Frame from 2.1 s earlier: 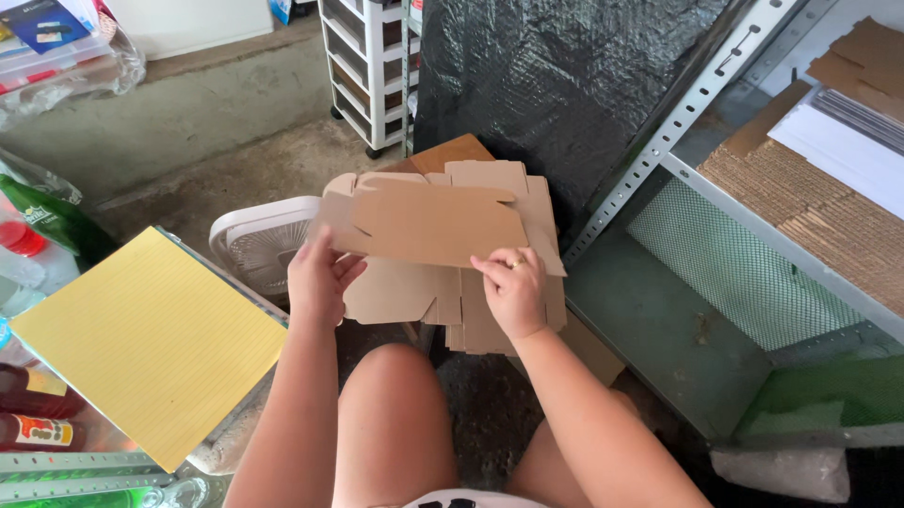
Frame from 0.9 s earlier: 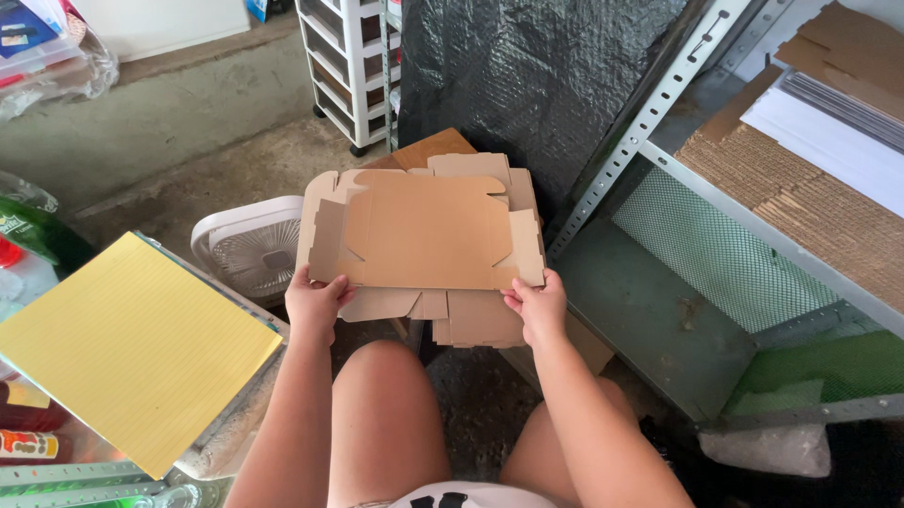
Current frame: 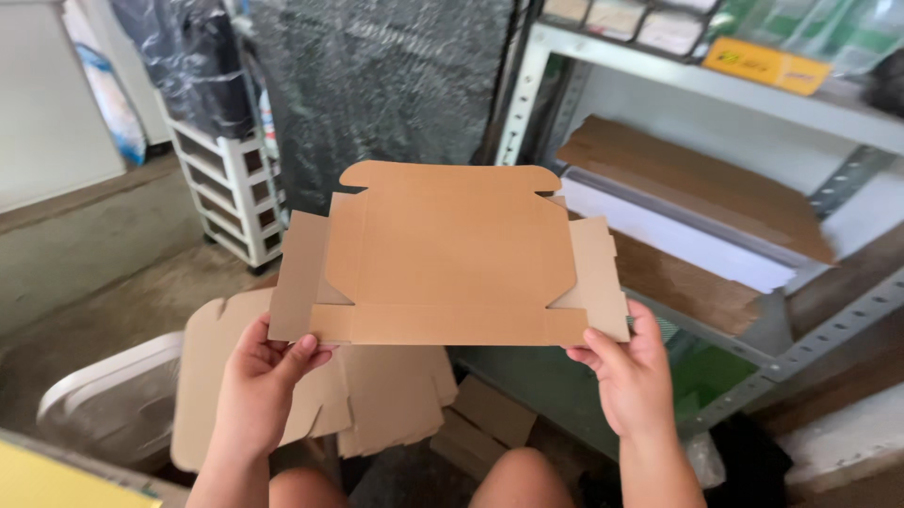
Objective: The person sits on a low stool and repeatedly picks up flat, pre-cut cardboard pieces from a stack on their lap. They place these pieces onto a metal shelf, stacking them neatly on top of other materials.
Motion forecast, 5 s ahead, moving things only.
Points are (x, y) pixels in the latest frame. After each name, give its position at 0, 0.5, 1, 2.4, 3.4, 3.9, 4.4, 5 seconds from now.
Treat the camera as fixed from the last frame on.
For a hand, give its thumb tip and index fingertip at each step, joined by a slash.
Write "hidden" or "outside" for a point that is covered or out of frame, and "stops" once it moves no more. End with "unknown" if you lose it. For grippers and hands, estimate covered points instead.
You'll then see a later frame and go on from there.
flat brown die-cut cardboard piece: (452, 258) (619, 205) (671, 174) (668, 180) (668, 177) (670, 179) (672, 181) (678, 181)
left hand: (311, 338)/(304, 312) (500, 231)/(488, 207) (568, 159)/(549, 133) (592, 168)/(566, 147) (586, 155)/(579, 137) (622, 192)/(630, 189) (613, 204)/(634, 186) (599, 227)/(632, 185)
right hand: (591, 332)/(608, 300) (790, 303)/(813, 273) (821, 243)/(863, 222) (797, 236)/(819, 227) (795, 222)/(808, 209) (740, 230)/(732, 223) (735, 239)/(734, 225) (714, 251)/(743, 221)

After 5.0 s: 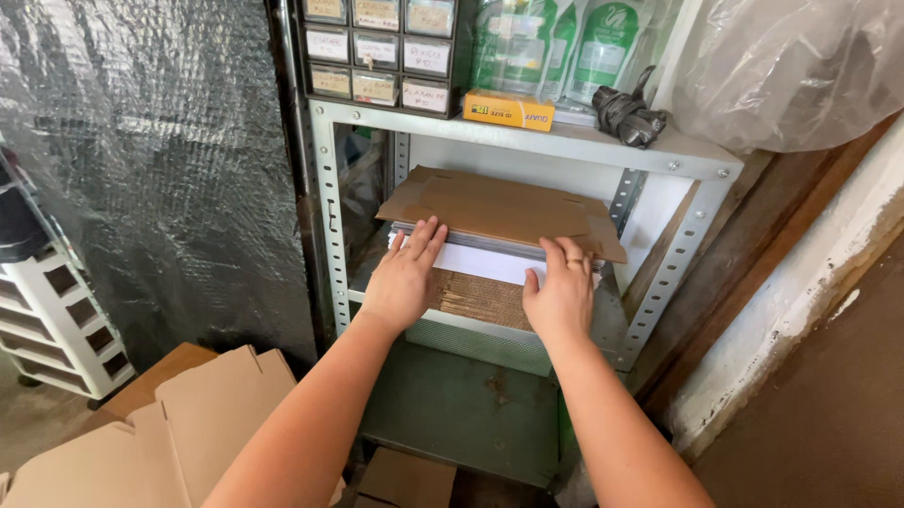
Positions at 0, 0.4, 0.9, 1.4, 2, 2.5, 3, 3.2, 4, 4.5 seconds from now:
flat brown die-cut cardboard piece: (501, 212) (470, 213) stops
flat brown die-cut cardboard piece: (162, 440) (162, 440) (162, 440) (162, 440) (162, 440) (162, 440) outside outside outside outside
left hand: (427, 273)/(445, 229) (349, 378)/(344, 332) outside/(192, 490) outside/(190, 494) outside/(189, 494) outside/(191, 494) outside/(193, 493) outside/(192, 494) outside outside/(240, 506)
right hand: (530, 274)/(544, 243) (438, 332)/(434, 323) (351, 427)/(348, 418) (319, 477)/(331, 457) (318, 505)/(336, 472) outside/(319, 505) (310, 498)/(322, 494) (315, 480)/(345, 461) (326, 475)/(343, 457) (322, 467)/(331, 456)

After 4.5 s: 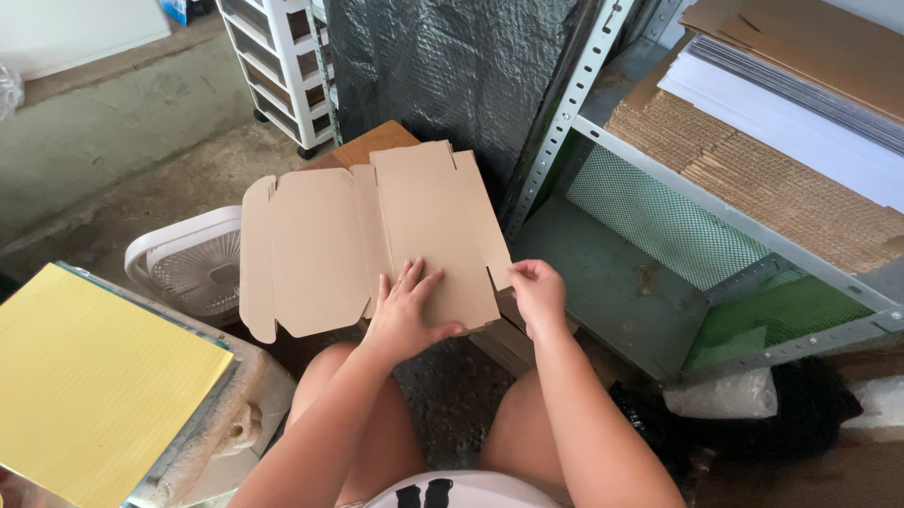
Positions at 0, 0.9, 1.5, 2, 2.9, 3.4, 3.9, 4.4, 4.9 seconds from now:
flat brown die-cut cardboard piece: (376, 243) (354, 234) (333, 254) (345, 243) (340, 203) (342, 225) (347, 226) (346, 225) (383, 187)
left hand: (464, 334)/(441, 273) (215, 261)/(248, 247) (274, 286)/(255, 259) (277, 275)/(241, 261) (289, 227)/(269, 233) (315, 251)/(296, 259) (286, 283)/(271, 258) (289, 294)/(262, 260) (312, 284)/(276, 235)
right hand: (504, 272)/(511, 267) (386, 262)/(402, 252) (371, 258)/(387, 253) (390, 247)/(392, 226) (421, 257)/(414, 241) (407, 267)/(440, 230) (423, 272)/(431, 237) (428, 271)/(434, 243) (481, 257)/(491, 214)

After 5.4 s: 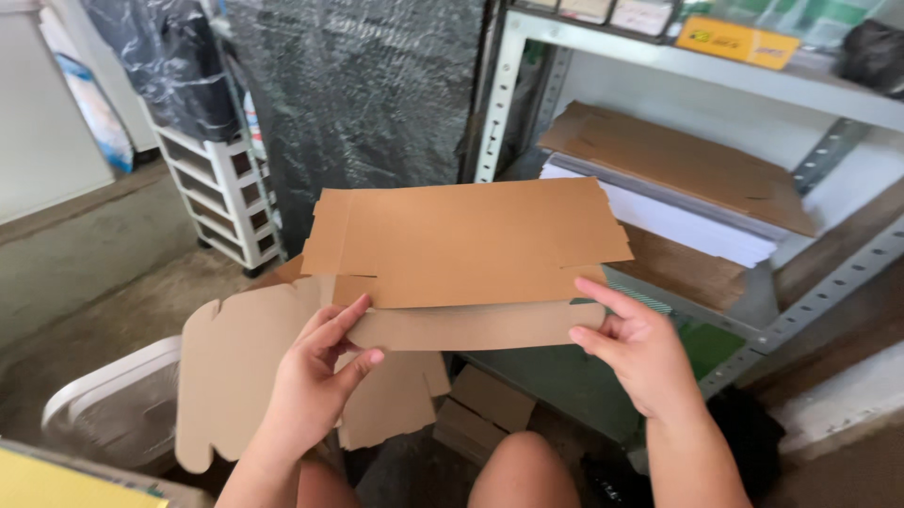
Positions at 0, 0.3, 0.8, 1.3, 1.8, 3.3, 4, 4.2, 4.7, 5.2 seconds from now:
flat brown die-cut cardboard piece: (466, 257) (563, 221) (668, 154) (687, 131) (674, 146) (667, 150) stops
left hand: (380, 353)/(367, 299) (477, 308)/(472, 252) (588, 195)/(580, 151) (606, 149)/(604, 117) (597, 154)/(599, 133) (595, 160)/(594, 154) (597, 162)/(591, 159) (597, 177)/(597, 157) (579, 198)/(600, 155) (574, 205)/(603, 155)
right hand: (573, 335)/(579, 282) (684, 311)/(693, 258) (766, 237)/(791, 198) (764, 192)/(786, 167) (740, 195)/(761, 172) (747, 205)/(749, 197) (738, 211)/(735, 209) (744, 211)/(736, 209) (735, 222)/(741, 206) (730, 224)/(739, 207)

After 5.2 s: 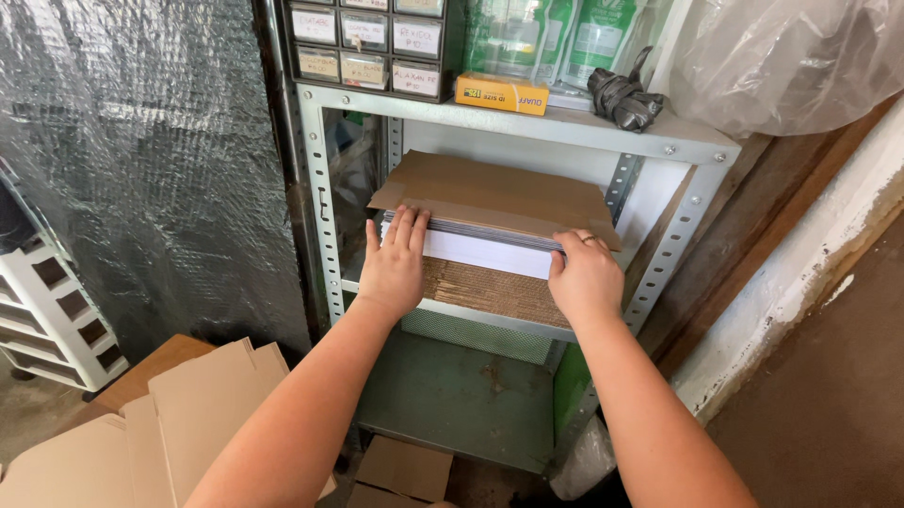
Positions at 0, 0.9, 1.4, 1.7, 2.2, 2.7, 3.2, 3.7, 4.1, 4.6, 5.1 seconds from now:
flat brown die-cut cardboard piece: (493, 198) (472, 198) stops
flat brown die-cut cardboard piece: (155, 432) (155, 432) (155, 432) (155, 432) outside outside outside outside outside outside outside
left hand: (411, 264)/(425, 212) (291, 397)/(261, 345) (215, 483)/(183, 462) (214, 487)/(183, 463) (214, 491)/(181, 467) (199, 502)/(177, 476) outside/(181, 487) (216, 496)/(196, 479) (107, 473)/(145, 468) outside outside
right hand: (555, 257)/(558, 240) (469, 305)/(457, 299) (348, 412)/(344, 402) (315, 463)/(327, 447) (304, 475)/(333, 452) (310, 468)/(332, 447) (318, 461)/(331, 440) (305, 434)/(317, 414) (218, 436)/(205, 434) (192, 501)/(211, 475) outside/(202, 492)

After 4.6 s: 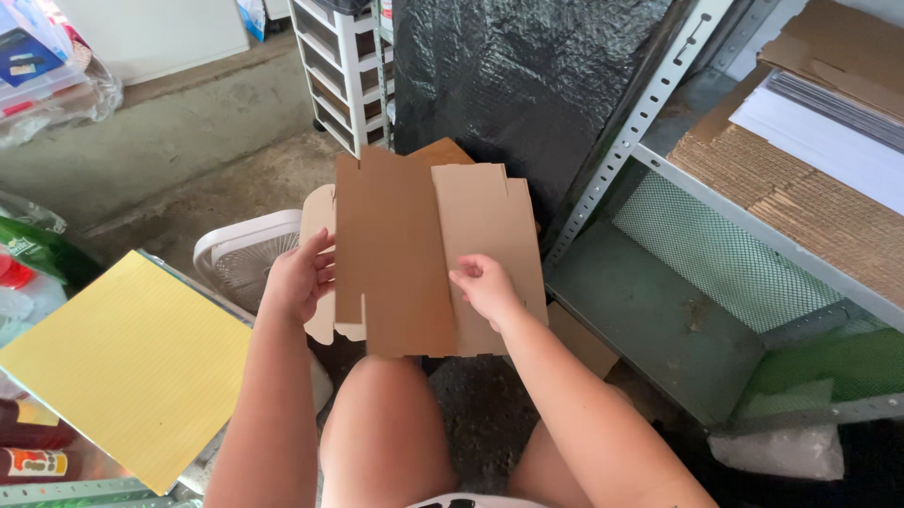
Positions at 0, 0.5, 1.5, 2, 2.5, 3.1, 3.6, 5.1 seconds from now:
flat brown die-cut cardboard piece: (391, 257) (387, 264) (383, 251) (426, 215) (424, 233) (404, 237) (404, 240) (665, 158)
left hand: (326, 229)/(337, 239) (340, 263)/(331, 259) (303, 269)/(285, 264) (345, 252)/(329, 262) (369, 276)/(351, 267) (327, 277)/(315, 273) (322, 282)/(310, 277) (478, 210)/(471, 194)
right hand: (449, 273)/(460, 262) (432, 278)/(446, 270) (422, 267)/(428, 249) (420, 255)/(442, 241) (434, 259)/(454, 258) (484, 261)/(488, 263) (490, 262)/(499, 260) (775, 292)/(801, 274)

